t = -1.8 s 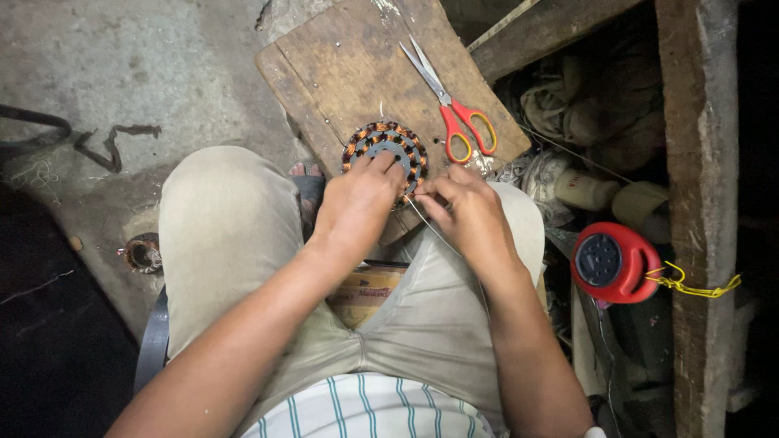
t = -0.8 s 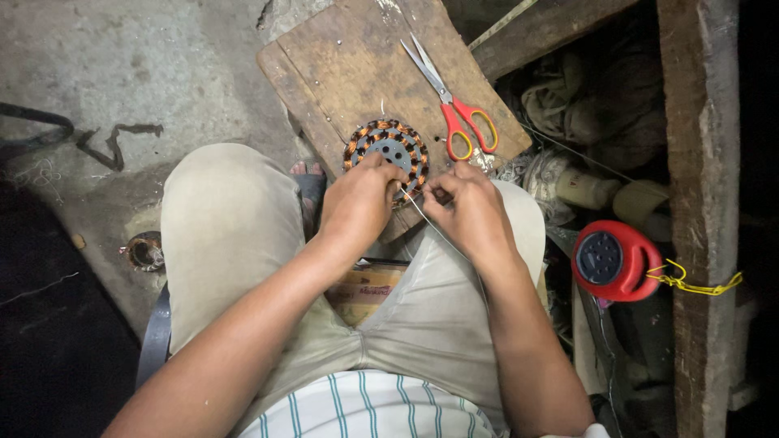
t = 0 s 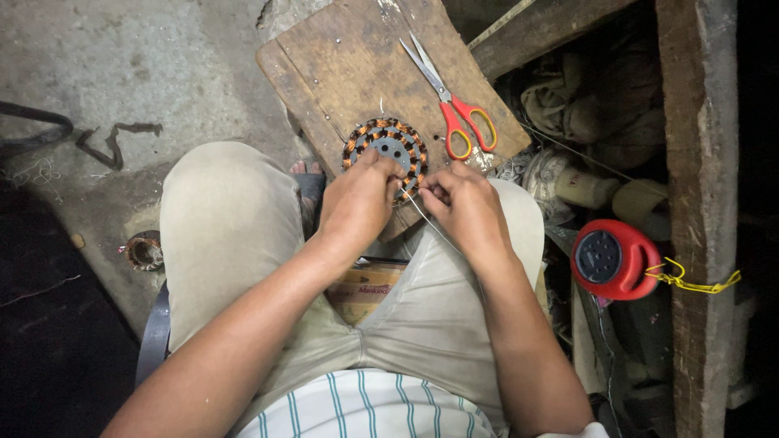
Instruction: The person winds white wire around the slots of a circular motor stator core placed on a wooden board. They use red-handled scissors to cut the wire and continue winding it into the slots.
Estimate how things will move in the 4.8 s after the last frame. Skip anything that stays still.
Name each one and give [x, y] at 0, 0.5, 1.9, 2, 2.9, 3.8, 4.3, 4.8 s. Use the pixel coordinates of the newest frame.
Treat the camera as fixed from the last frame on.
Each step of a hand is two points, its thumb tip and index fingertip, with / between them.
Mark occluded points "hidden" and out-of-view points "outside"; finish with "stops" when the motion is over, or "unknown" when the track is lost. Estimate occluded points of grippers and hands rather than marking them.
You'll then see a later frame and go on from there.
red-handled scissors: [448, 101] [448, 101] [439, 134] [439, 143] [458, 163] [485, 182] [472, 189] [488, 202]
white wire: [438, 230] [444, 236] [442, 292] stops
circular stator core with copper coils: [385, 158] [389, 160] [379, 184] [384, 178] [384, 178] [384, 178] [384, 178] [386, 172]
left hand: [394, 182]/[398, 177] [410, 183]/[407, 182] [400, 188]/[388, 178] [398, 173]/[387, 163] [377, 123]/[386, 117] [410, 150]/[422, 147] [408, 150]/[415, 148] [390, 216]/[406, 140]
right hand: [424, 195]/[427, 186] [427, 192]/[430, 184] [431, 125]/[446, 115] [430, 128]/[440, 114] [389, 206]/[392, 200] [442, 162]/[430, 157] [441, 179]/[436, 179] [452, 180]/[446, 176]

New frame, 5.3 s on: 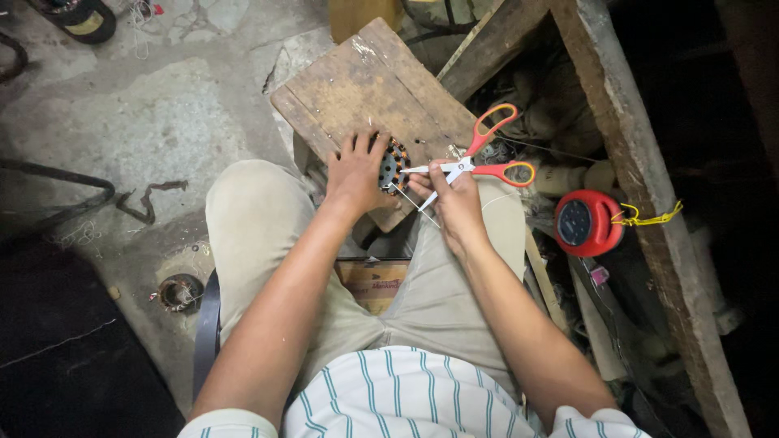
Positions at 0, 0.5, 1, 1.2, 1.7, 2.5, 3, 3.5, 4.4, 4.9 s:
red-handled scissors: [470, 165] [467, 162] [475, 165] [473, 169] [460, 169] [462, 172] [463, 173] [461, 175] [470, 159] [411, 115]
wooden board: [377, 116] [377, 116] [377, 116] [383, 117] [354, 128] [369, 118] stops
left hand: [393, 209]/[385, 133] [394, 207]/[387, 131] [398, 204]/[378, 131] [340, 135]/[305, 129] [307, 160]/[320, 158] [329, 157]/[317, 158] [395, 199]/[371, 120] [394, 204]/[387, 115] [382, 206]/[390, 124] [375, 213]/[364, 121]
right hand: [436, 164]/[431, 164] [436, 162]/[433, 163] [441, 163]/[443, 161] [440, 165]/[438, 165] [427, 170]/[421, 172] [429, 169]/[428, 169] [432, 168]/[430, 168] [429, 170]/[427, 170] [438, 164]/[435, 163] [405, 145]/[414, 143]

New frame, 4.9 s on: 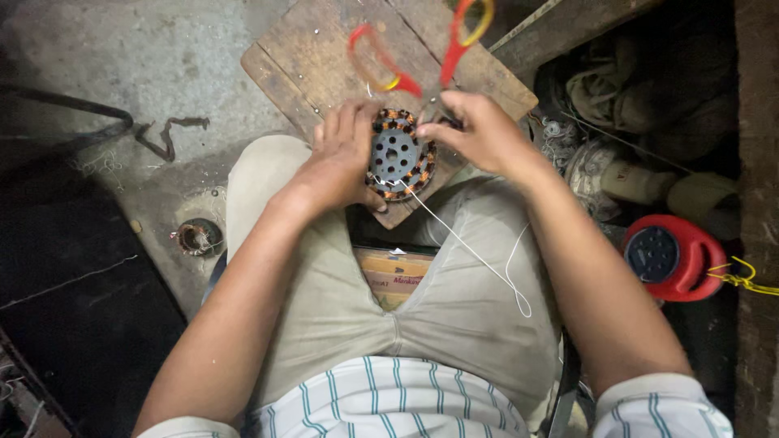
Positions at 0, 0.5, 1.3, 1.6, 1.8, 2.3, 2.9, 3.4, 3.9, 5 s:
red-handled scissors: [431, 97] [399, 98] [395, 106] [405, 118] [416, 140] [461, 66] [459, 74] stops
white wire: [481, 260] [481, 260] [481, 260] [481, 260] [481, 260] [481, 260] [497, 286] [524, 305] [470, 271] [427, 217]
left hand: [378, 210]/[373, 98] [378, 211]/[376, 104] [384, 210]/[376, 113] [381, 211]/[380, 118] [386, 211]/[379, 105] [380, 212]/[377, 108] [403, 222]/[420, 133] [540, 306]/[538, 291] [405, 162]/[416, 162] [398, 174]/[398, 163]
right hand: [421, 133]/[434, 130] [397, 138]/[412, 126] [398, 146]/[415, 127] [404, 154]/[426, 139] [414, 163]/[435, 153] [459, 105]/[465, 65] [595, 218]/[604, 219] [571, 195]/[571, 197] [436, 201]/[444, 194] [442, 221]/[452, 214]

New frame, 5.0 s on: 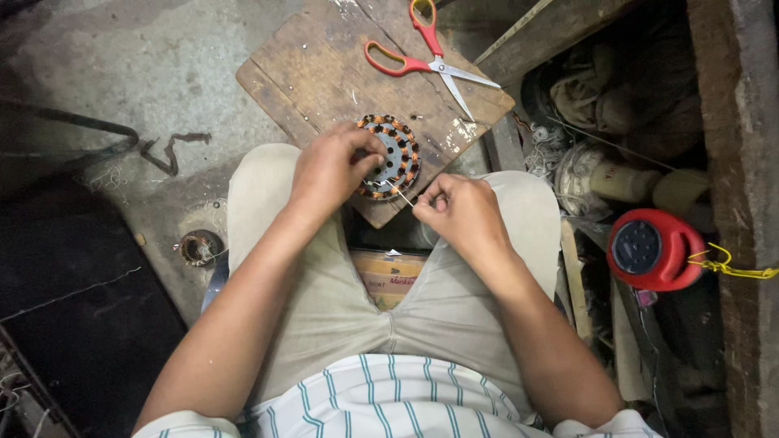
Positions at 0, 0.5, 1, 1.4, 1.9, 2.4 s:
white wire: [407, 200] [402, 198] [402, 197] [398, 198] [387, 199] [423, 213]
left hand: [378, 164]/[377, 154] [379, 176]/[384, 167] [378, 173]/[383, 167] [369, 175]/[372, 174] [364, 171]/[356, 158] [394, 167]/[404, 142]
right hand: [422, 206]/[431, 200] [417, 202]/[429, 200] [413, 193]/[421, 191] [403, 191]/[412, 186] [389, 193]/[407, 159] [527, 185]/[533, 220]

